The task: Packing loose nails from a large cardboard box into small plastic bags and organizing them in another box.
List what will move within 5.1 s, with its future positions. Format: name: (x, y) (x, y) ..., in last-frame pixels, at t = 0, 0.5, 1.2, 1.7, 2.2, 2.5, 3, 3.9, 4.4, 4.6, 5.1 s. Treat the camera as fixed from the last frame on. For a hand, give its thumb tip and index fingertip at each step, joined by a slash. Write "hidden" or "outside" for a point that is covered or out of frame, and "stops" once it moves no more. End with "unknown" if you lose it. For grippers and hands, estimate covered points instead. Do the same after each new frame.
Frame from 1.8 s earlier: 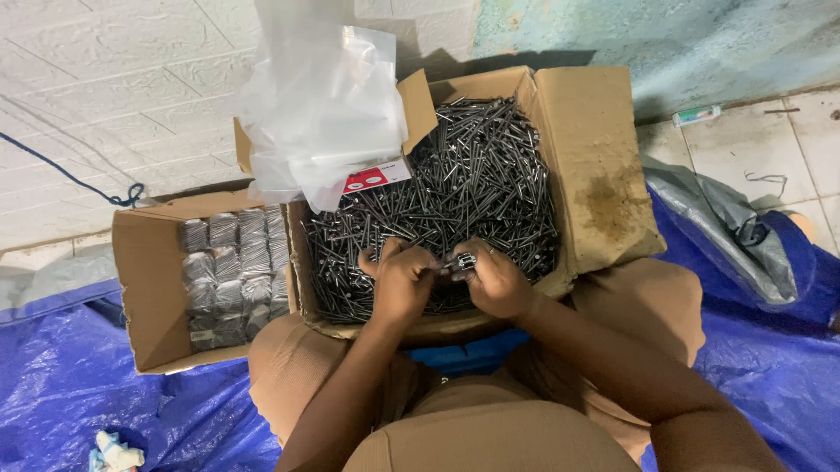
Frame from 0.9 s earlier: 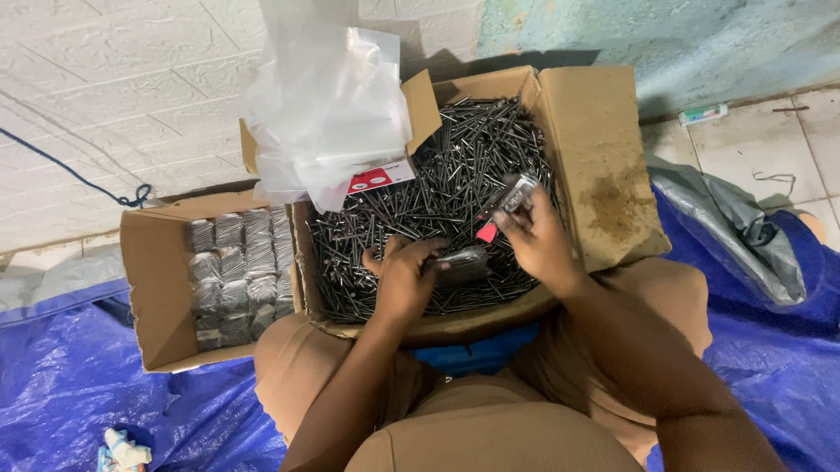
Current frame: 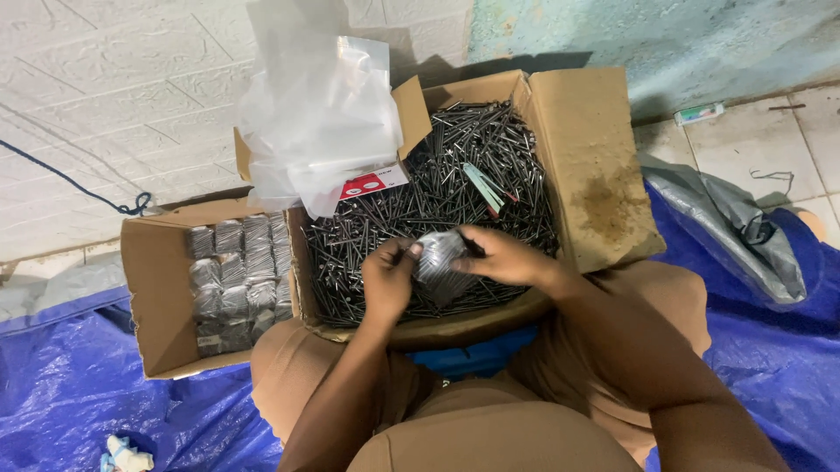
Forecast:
sealed plastic packet of nails: (440, 262) (441, 246) (447, 258) (455, 256) (448, 258) (448, 255) (455, 235) (444, 181) (456, 200) stops
left hand: (420, 249)/(423, 248) (423, 242)/(421, 234) (427, 240)/(431, 253) (450, 285)/(443, 214) (440, 278)/(433, 227) (446, 274)/(435, 222) (442, 268)/(441, 191) (429, 206)/(436, 143) (444, 203)/(450, 164) (447, 210)/(453, 161) (444, 197)/(452, 151)
right hand: (448, 263)/(442, 250) (460, 238)/(451, 231) (459, 236)/(453, 233) (466, 228)/(457, 222) (471, 279)/(440, 222) (477, 254)/(443, 214) (472, 252)/(458, 185) (454, 205)/(454, 140) (467, 199)/(472, 170) (457, 220)/(471, 169) (455, 200)/(462, 157)

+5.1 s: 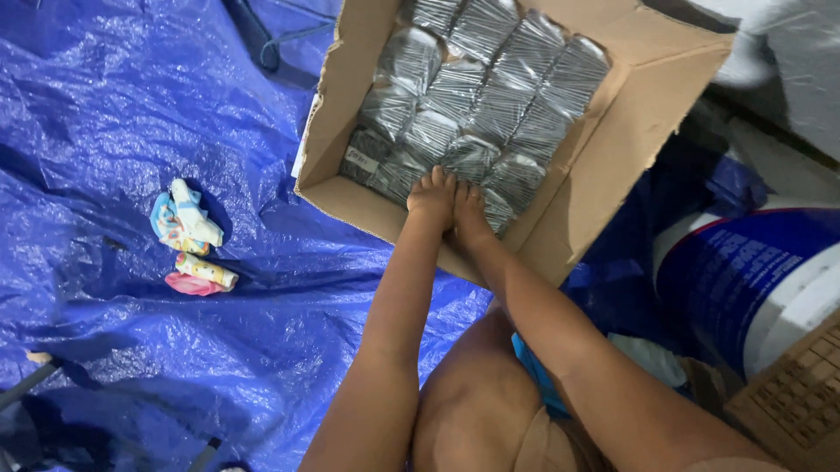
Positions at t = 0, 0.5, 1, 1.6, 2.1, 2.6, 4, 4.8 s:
left hand: (440, 218)/(448, 175) (436, 195)/(446, 167) (436, 206)/(436, 173) (440, 227)/(454, 173) (442, 240)/(434, 209) (441, 247)/(440, 221) (454, 250)/(453, 217) (436, 209)/(427, 196)
right hand: (452, 221)/(459, 181) (470, 228)/(461, 186) (474, 223)/(455, 192) (459, 232)/(459, 195) (454, 247)/(457, 216) (446, 261)/(444, 222) (467, 261)/(460, 204) (456, 213)/(447, 162)

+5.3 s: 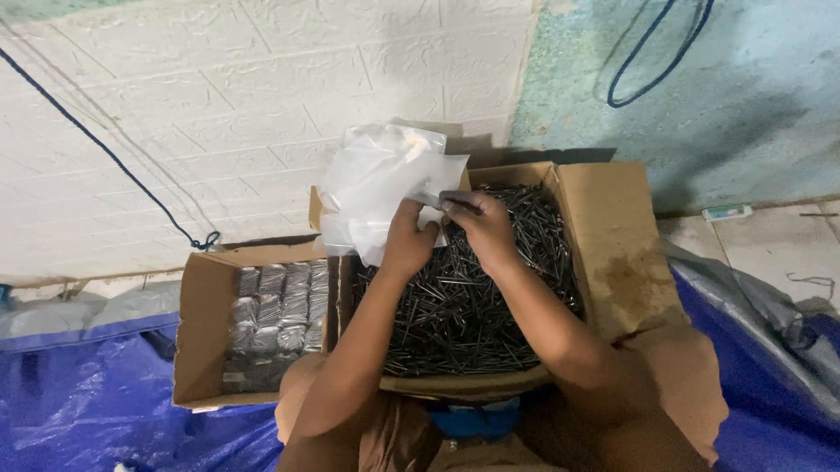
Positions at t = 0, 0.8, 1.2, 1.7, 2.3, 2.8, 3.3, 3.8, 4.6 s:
small clear plastic bag: (436, 184) (447, 209) (438, 228) (484, 215) (450, 235) (461, 248) (433, 263) (434, 269) (461, 264)
clear plastic bag: (407, 184) (393, 181) (409, 215) (352, 110) (336, 152) hidden hidden hidden hidden
left hand: (431, 226)/(429, 195) (396, 191)/(387, 188) (442, 230)/(426, 222) (353, 146)/(367, 132) (396, 178)/(377, 168) (429, 247)/(434, 240) (417, 252)/(401, 256) (419, 262)/(421, 260) (436, 286)/(408, 218)
right hand: (443, 205)/(445, 195) (458, 246)/(457, 236) (440, 241)/(458, 210) (502, 212)/(498, 211) (464, 226)/(463, 225) (447, 259)/(443, 247) (459, 268)/(449, 257) (457, 259)/(451, 254) (469, 244)/(489, 214)

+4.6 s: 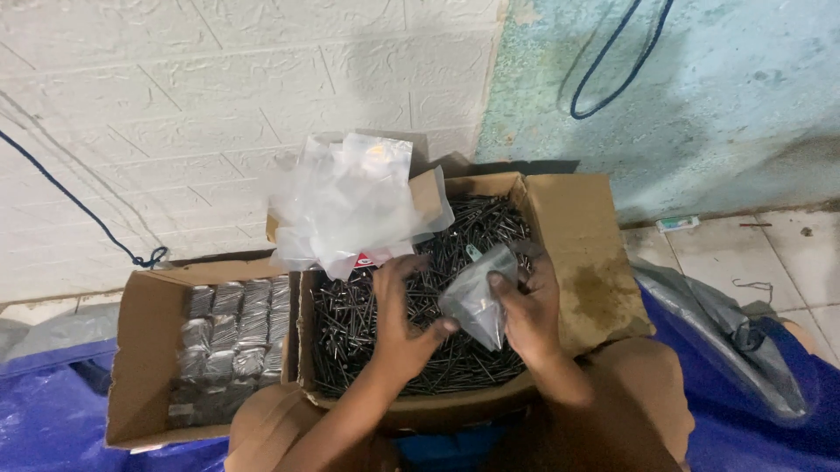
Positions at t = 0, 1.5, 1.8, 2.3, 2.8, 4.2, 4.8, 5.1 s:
small clear plastic bag: (478, 296) (436, 278) (453, 276) (444, 279) (434, 285) (451, 288) (450, 293) (448, 301)
left hand: (463, 319)/(429, 251) (423, 289)/(429, 292) (461, 318)/(461, 320) (427, 282)/(432, 290) (430, 288)/(420, 283) (431, 296)/(441, 281) (438, 306)/(443, 293) (427, 303)/(434, 296)
right hand: (487, 277)/(504, 247) (459, 293)/(447, 299) (482, 274)/(476, 269) (435, 312)/(448, 302) (445, 315)/(444, 293) (472, 284)/(465, 274) (472, 296)/(457, 285) (466, 306)/(454, 303)

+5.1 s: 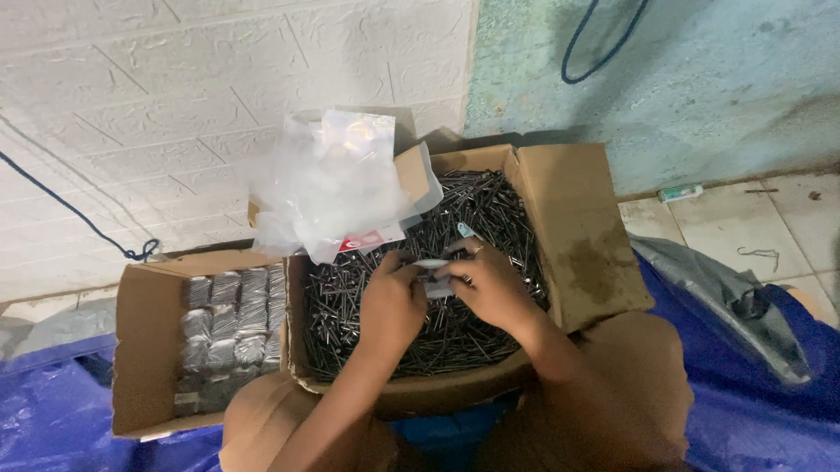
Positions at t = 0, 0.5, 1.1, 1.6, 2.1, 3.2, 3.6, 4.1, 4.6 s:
small clear plastic bag: (434, 278) (431, 285) (439, 286) (449, 286) (443, 293) (439, 282) (448, 284) (444, 293) (438, 283)
small bunch of nails: hidden hidden (498, 253) (487, 268) (439, 289) hidden hidden hidden hidden
left hand: (413, 281)/(421, 273) (408, 289)/(417, 279) (415, 292)/(424, 277) (433, 294)/(435, 276) (441, 294)/(444, 278) (426, 288)/(428, 272) (431, 291)/(436, 273) (434, 297)/(438, 283) (423, 287)/(422, 272)
right hand: (454, 282)/(441, 280) (481, 296)/(464, 281) (480, 255)/(481, 244) (460, 271)/(466, 262) (462, 297)/(462, 304) (496, 278)/(495, 271) (483, 280)/(474, 275) (462, 304)/(463, 302) (476, 302)/(477, 292)

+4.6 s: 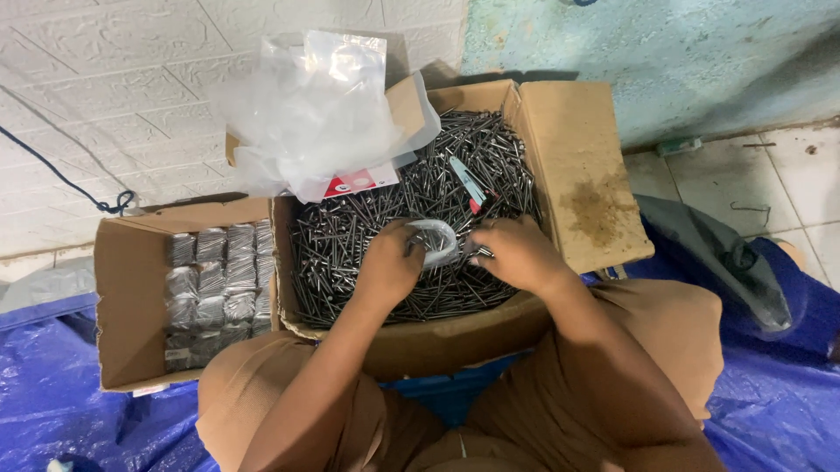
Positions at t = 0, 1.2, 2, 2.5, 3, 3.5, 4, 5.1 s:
right hand: (474, 262)/(475, 253) (455, 261)/(448, 254) (470, 279)/(463, 280) (457, 282)/(446, 283) (474, 251)/(471, 243) (441, 243)/(440, 239) (445, 253)/(439, 248) (470, 252)/(463, 241)

